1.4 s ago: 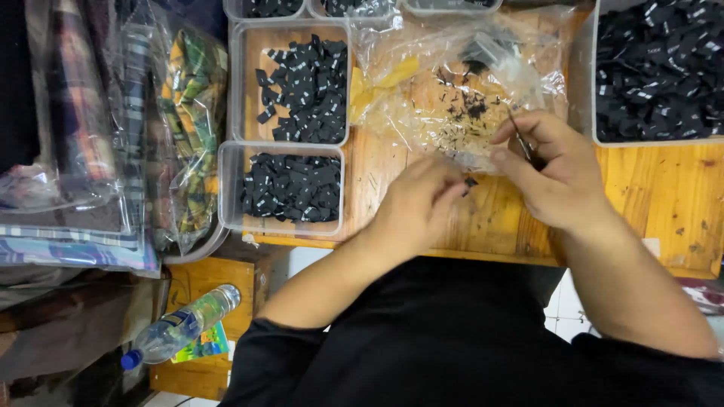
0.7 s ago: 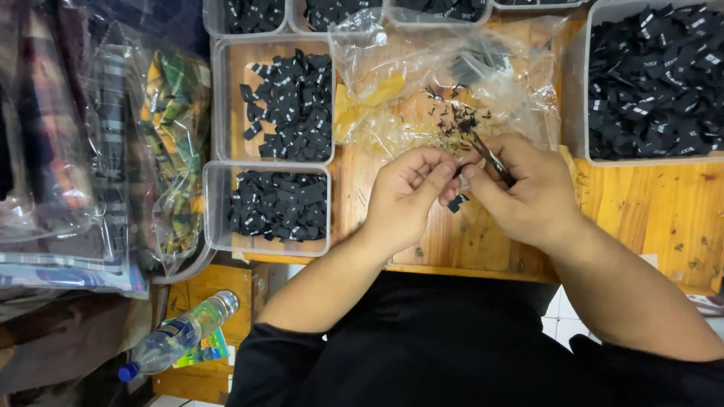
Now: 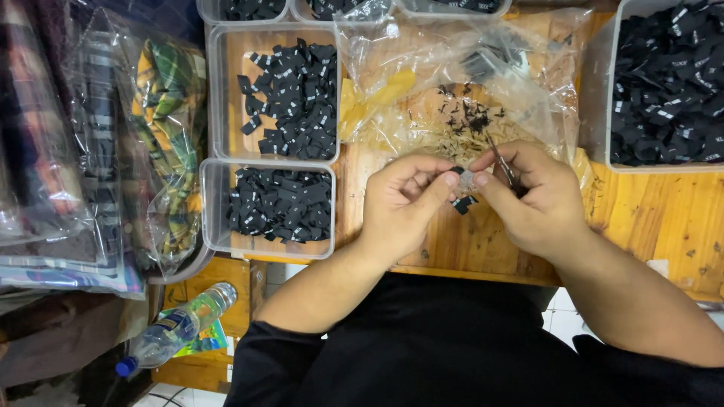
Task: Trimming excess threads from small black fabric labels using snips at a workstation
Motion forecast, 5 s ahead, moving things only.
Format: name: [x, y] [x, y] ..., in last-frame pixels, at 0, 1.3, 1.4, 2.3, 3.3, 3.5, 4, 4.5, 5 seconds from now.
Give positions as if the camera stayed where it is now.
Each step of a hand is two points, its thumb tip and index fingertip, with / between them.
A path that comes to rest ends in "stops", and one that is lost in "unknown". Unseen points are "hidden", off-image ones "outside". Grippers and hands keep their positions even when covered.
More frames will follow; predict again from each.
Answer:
black metal thread snips: [506, 168] [472, 184] [472, 184] [473, 186] [474, 187] [474, 188] [468, 174] [474, 183] [474, 185]
small black fabric label: [458, 171] [442, 174] [442, 174] [442, 175] [446, 181] [445, 180] [445, 173] stops
left hand: [453, 175]/[452, 161] [436, 171]/[439, 166] [438, 171]/[440, 165] [438, 173]/[441, 170] [444, 179]/[447, 183] [442, 178]/[447, 183] [436, 172]/[442, 172] [439, 173]/[443, 173] [439, 175]/[445, 177]
right hand: [478, 172]/[466, 172] [465, 185]/[462, 190] [467, 185]/[464, 191] [466, 187]/[464, 192] [467, 191]/[465, 194] [469, 190]/[465, 195] [476, 175]/[468, 192] [470, 185]/[465, 192] [470, 185]/[468, 194]

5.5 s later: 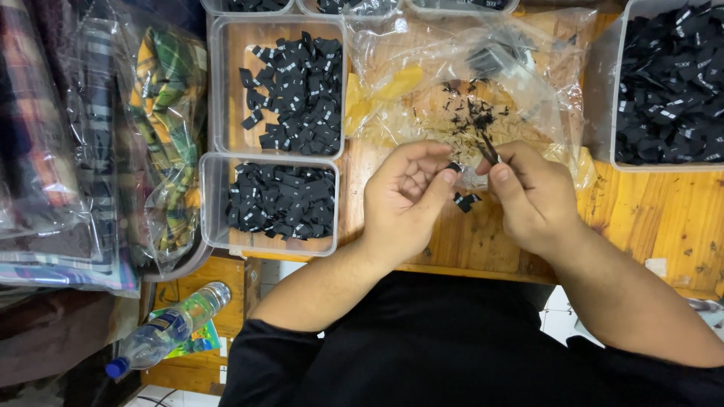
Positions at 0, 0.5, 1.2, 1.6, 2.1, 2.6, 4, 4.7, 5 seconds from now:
black metal thread snips: [491, 153] [507, 168] [498, 179] [508, 170] [506, 172] [497, 178] [484, 186] stops
small black fabric label: [455, 167] [463, 162] [462, 175] [463, 179] [469, 175] [456, 168] [458, 177] stops
left hand: [447, 172]/[447, 149] [442, 174]/[467, 147] [465, 179]/[476, 159] [469, 181]/[471, 171] [463, 177]/[465, 164] [449, 172]/[453, 162] [450, 181]/[451, 175] stops
right hand: [502, 159]/[482, 169] [497, 164]/[482, 156] [472, 182]/[474, 178] [480, 173]/[478, 166] [480, 176]/[481, 171] [475, 180]/[473, 167] [482, 187]/[477, 195] stops

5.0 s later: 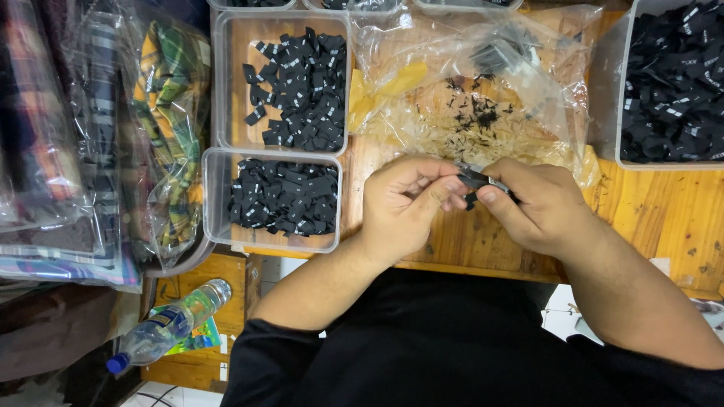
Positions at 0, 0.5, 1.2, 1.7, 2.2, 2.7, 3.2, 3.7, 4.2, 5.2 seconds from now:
black metal thread snips: [490, 183] [490, 185] [496, 159] [491, 178] [490, 180] [489, 180] [489, 181] [502, 159] [500, 165] [508, 171]
small black fabric label: [463, 177] [464, 178] [462, 166] [467, 173] [464, 176] [462, 176] [464, 175] [446, 173] hidden hidden
left hand: [455, 179]/[457, 173] [458, 180]/[458, 177] [455, 173]/[464, 155] [453, 174]/[460, 164] [453, 174]/[459, 172] [453, 175]/[457, 175] [454, 176]/[457, 174] [423, 178]/[449, 162] [305, 133]/[305, 124] [469, 209]/[463, 202]
right hand: [487, 184]/[483, 190] [486, 186]/[484, 192] [505, 162]/[495, 170] [487, 181]/[484, 184] [484, 181]/[482, 187] [484, 181]/[483, 188] [485, 181]/[483, 188] [507, 163]/[498, 169] [503, 173]/[503, 169] [507, 173]/[499, 173]

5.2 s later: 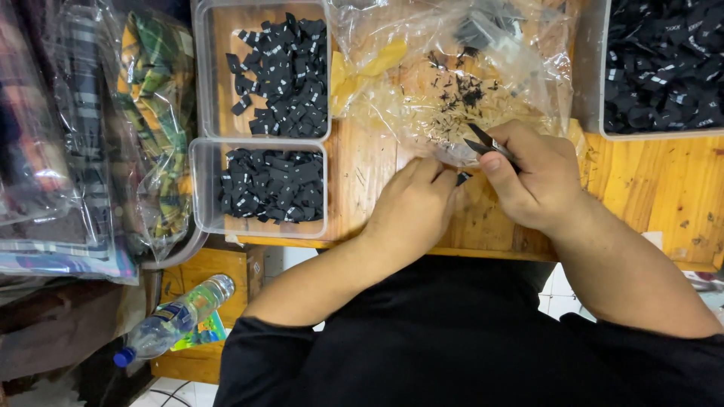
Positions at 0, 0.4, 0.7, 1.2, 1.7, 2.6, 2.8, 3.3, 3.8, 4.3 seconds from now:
black metal thread snips: [491, 147] [502, 137] [502, 143] [510, 140] [504, 147] [503, 150] [499, 150] [499, 150] [499, 149] [482, 156]
small black fabric label: [462, 176] [454, 160] [454, 156] [461, 153] [452, 140] [452, 158] [451, 154] [449, 153] [460, 156] [446, 148]
left hand: [456, 189]/[449, 182] [445, 165]/[444, 146] [440, 157]/[440, 135] [465, 165]/[463, 137] [448, 145]/[449, 131] [465, 162]/[459, 135] [458, 161]/[453, 130] [448, 157]/[443, 118] [456, 156]/[461, 134] [440, 149]/[446, 140]
right hand: [489, 148]/[482, 150] [490, 153]/[483, 145] [477, 158]/[470, 141] [478, 147]/[477, 140] [475, 152]/[469, 147] [474, 150]/[471, 140] [471, 149]/[472, 147] [469, 151]/[467, 146] [470, 153]/[470, 152] [477, 159]/[465, 155]

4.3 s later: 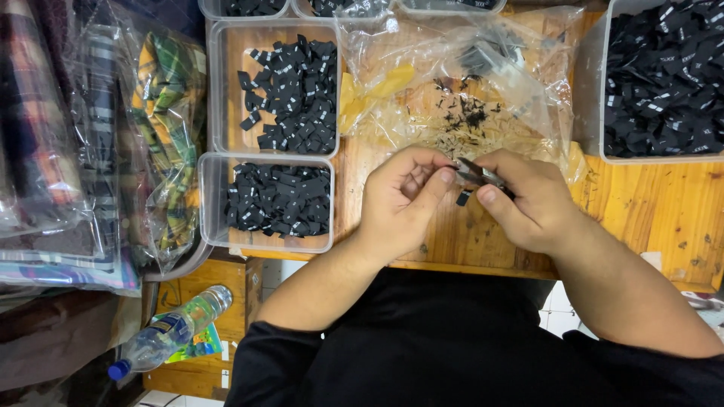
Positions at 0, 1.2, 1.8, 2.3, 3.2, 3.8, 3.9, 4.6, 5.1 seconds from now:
black metal thread snips: [485, 176] [477, 180] [477, 180] [477, 179] [476, 180] [476, 180] [476, 179] [488, 166] [497, 152]
left hand: [445, 170]/[452, 161] [452, 174]/[454, 167] [451, 174]/[451, 167] [448, 173]/[448, 169] [449, 176]/[448, 174] [451, 177]/[452, 174] [450, 177]/[452, 176] [441, 177]/[450, 156] [439, 177]/[459, 157]
right hand: [480, 180]/[468, 175] [470, 184]/[470, 187] [471, 184]/[470, 187] [472, 182]/[471, 187] [471, 184]/[469, 186] [468, 185]/[468, 188] [469, 182]/[469, 188] [485, 165]/[480, 172] [503, 155]/[487, 162]

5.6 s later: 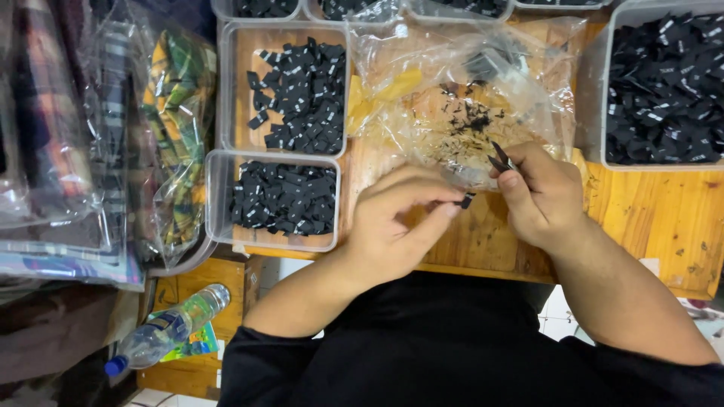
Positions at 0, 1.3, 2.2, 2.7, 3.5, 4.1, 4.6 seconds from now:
black metal thread snips: [505, 162] [577, 401] hidden hidden [518, 162] [517, 159] [492, 155]
small black fabric label: [466, 201] [466, 201] [466, 201] [462, 189] [455, 165] [467, 169] [452, 158]
left hand: [458, 204]/[460, 194] [473, 221]/[481, 207] [466, 210]/[474, 209] [468, 210]/[478, 208] [446, 164]/[441, 142] [471, 172]/[471, 151] [444, 159]/[448, 151]
right hand: [507, 163]/[491, 169] outside/[528, 394] [498, 389]/[434, 381] [531, 382]/[455, 373] [483, 177]/[480, 155] [481, 169]/[479, 162] [498, 157]/[473, 168]

